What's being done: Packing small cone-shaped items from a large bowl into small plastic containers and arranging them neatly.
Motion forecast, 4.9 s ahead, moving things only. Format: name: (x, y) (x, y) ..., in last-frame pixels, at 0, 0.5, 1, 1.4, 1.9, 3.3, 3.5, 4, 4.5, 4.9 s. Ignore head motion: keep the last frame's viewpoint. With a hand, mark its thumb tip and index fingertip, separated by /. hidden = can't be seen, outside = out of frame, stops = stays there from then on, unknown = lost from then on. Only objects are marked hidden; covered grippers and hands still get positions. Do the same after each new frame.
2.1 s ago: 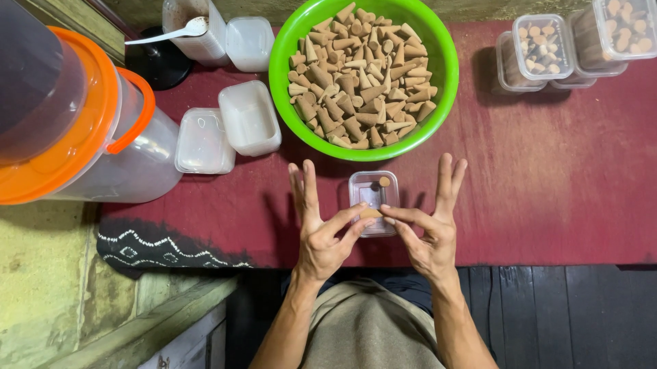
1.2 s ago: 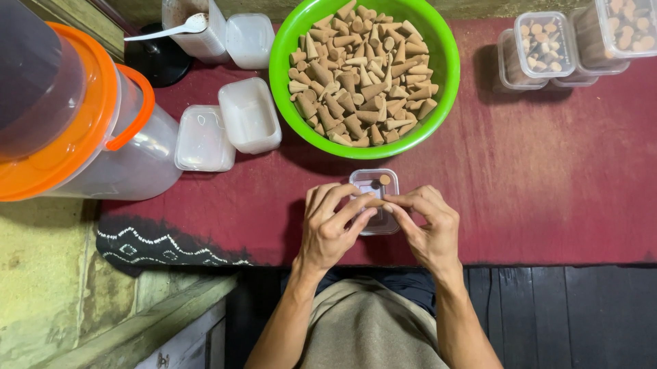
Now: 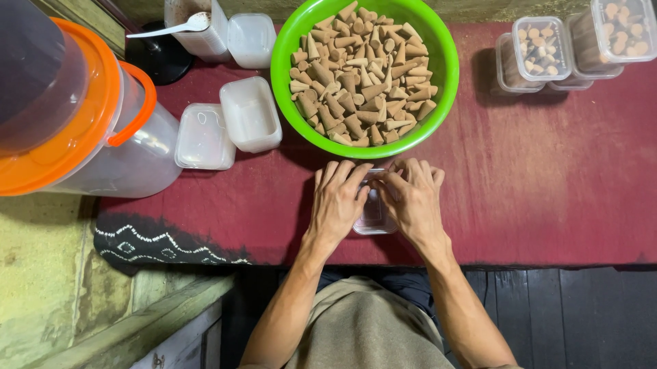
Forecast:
small brown cone: hidden hidden hidden hidden hidden (372, 116) (373, 117) (380, 167) (377, 201) (372, 197)
left hand: (365, 189)/(370, 168) (367, 190)/(372, 167) (365, 188)/(366, 168) (364, 154)/(363, 146) (379, 134)/(367, 136) (363, 123)/(363, 110) (365, 125)/(363, 112) (376, 173)/(371, 163) (367, 206)/(371, 199) (359, 203)/(362, 198)
right hand: (379, 185)/(379, 181) (381, 185)/(382, 180) (387, 185)/(385, 176) (405, 142)/(403, 132) (396, 133)/(393, 128) (401, 122)/(398, 105) (400, 123)/(397, 107) (388, 173)/(389, 157) (384, 205)/(388, 194) (377, 204)/(381, 191)

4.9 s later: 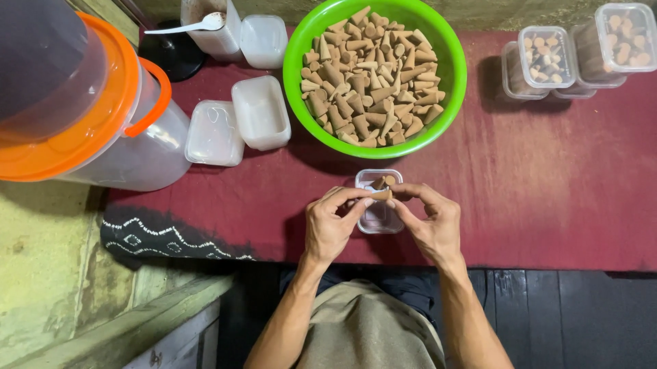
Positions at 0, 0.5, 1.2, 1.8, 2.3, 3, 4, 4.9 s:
small brown cone: (381, 195) (375, 184) (374, 183) hidden hidden hidden (376, 179) (376, 179)
left hand: (368, 200)/(372, 195) (365, 188)/(361, 168) (367, 185)/(367, 167) (363, 187)/(363, 172) (364, 187)/(364, 172) (365, 186)/(363, 169) (371, 120)/(375, 112) (379, 125)/(378, 106)
right hand: (386, 202)/(390, 189) (387, 189)/(387, 177) (380, 193)/(381, 182) (381, 193)/(376, 178) (383, 190)/(381, 180) (389, 196)/(379, 178) (413, 119)/(410, 109) (395, 124)/(392, 94)

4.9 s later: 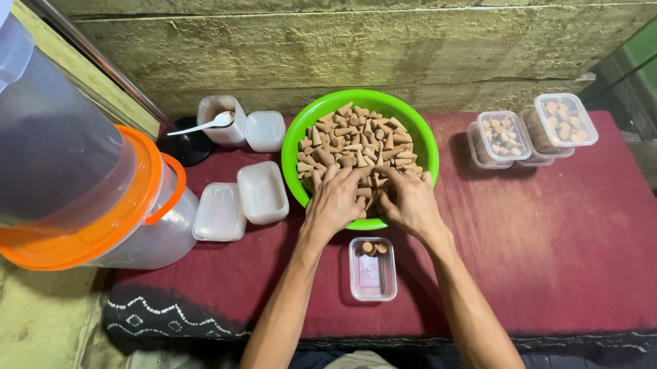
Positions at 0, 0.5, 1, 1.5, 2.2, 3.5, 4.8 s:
small brown cone: hidden hidden hidden hidden hidden (372, 176) (363, 259)
left hand: (365, 200)/(364, 183) (354, 183)/(353, 167) (359, 192)/(363, 179) (346, 182)/(352, 175) (343, 178)/(348, 173) (368, 190)/(363, 177) (357, 268)/(357, 256)
right hand: (380, 197)/(376, 172) (375, 175)/(369, 162) (377, 189)/(376, 182) (388, 171)/(394, 156) (377, 184)/(373, 168) (386, 172)/(384, 164) (369, 260)/(369, 249)

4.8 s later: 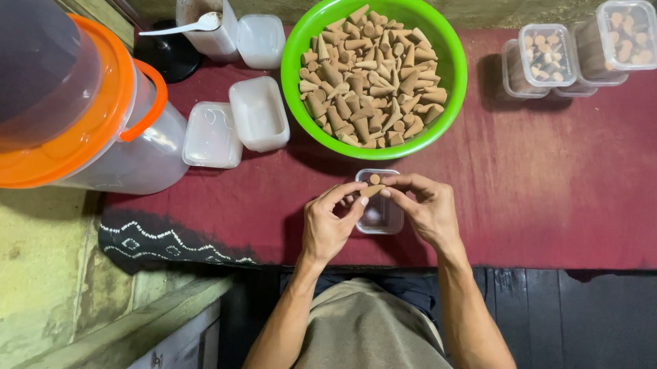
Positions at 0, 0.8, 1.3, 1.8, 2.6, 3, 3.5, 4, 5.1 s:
left hand: (365, 200)/(366, 187) (352, 193)/(352, 184) (354, 195)/(354, 186) (354, 193)/(354, 185) (352, 182)/(351, 182) (355, 192)/(357, 192) (351, 158)/(352, 156) (358, 81)/(359, 75) (366, 90)/(371, 73)
right hand: (379, 191)/(380, 180) (371, 187)/(375, 186) (369, 186)/(378, 190) (379, 186)/(377, 178) (410, 168)/(409, 165) (404, 171)/(404, 165) (418, 142)/(418, 137) (393, 92)/(394, 84) (379, 87)/(374, 78)

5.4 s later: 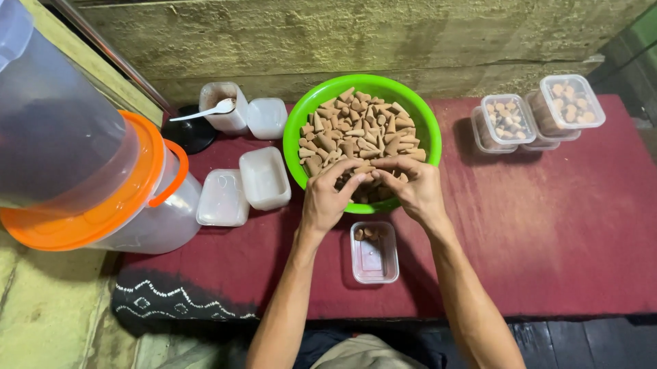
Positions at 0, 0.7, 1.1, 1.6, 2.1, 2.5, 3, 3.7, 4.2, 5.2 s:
small brown cone: (364, 170) (368, 181) (370, 182) (379, 245) (379, 263) (379, 263) (378, 261) (390, 255) (384, 244) (384, 244)
left hand: (365, 176)/(364, 164) (375, 191)/(371, 174) (373, 190)/(370, 177) (373, 251)/(372, 241) (374, 269)/(371, 259) (373, 268)/(372, 259) (371, 266)/(370, 257) (362, 262)/(364, 255) (360, 250)/(360, 244) (362, 246)/(363, 237)
right hand: (375, 175)/(373, 161) (374, 180)/(374, 171) (375, 179)/(373, 171) (384, 247)/(385, 236) (388, 264)/(388, 253) (387, 263)/(388, 253) (386, 268)/(386, 256) (399, 258)/(401, 251) (392, 250)/(391, 245) (389, 247)/(386, 242)

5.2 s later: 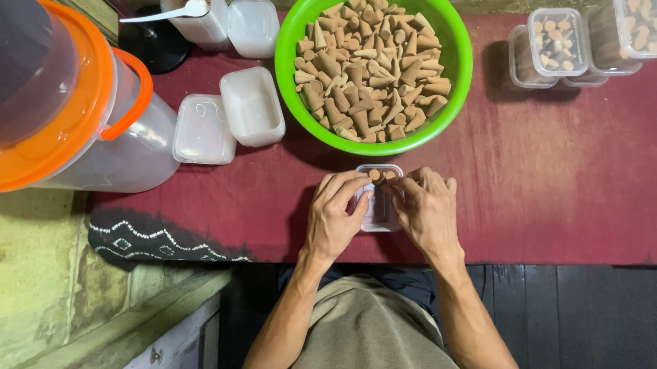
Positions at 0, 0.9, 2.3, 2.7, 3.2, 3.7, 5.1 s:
left hand: (368, 192)/(369, 181) (367, 192)/(367, 183) (368, 194)/(369, 185) (368, 193)/(370, 184) (369, 194)/(370, 185) (368, 196)/(371, 185) (353, 103)/(352, 87)
right hand: (396, 192)/(393, 187) (399, 195)/(393, 189) (398, 192)/(394, 191) (394, 191)/(391, 187) (401, 190)/(396, 182) (401, 193)/(399, 185) (374, 99)/(374, 93)

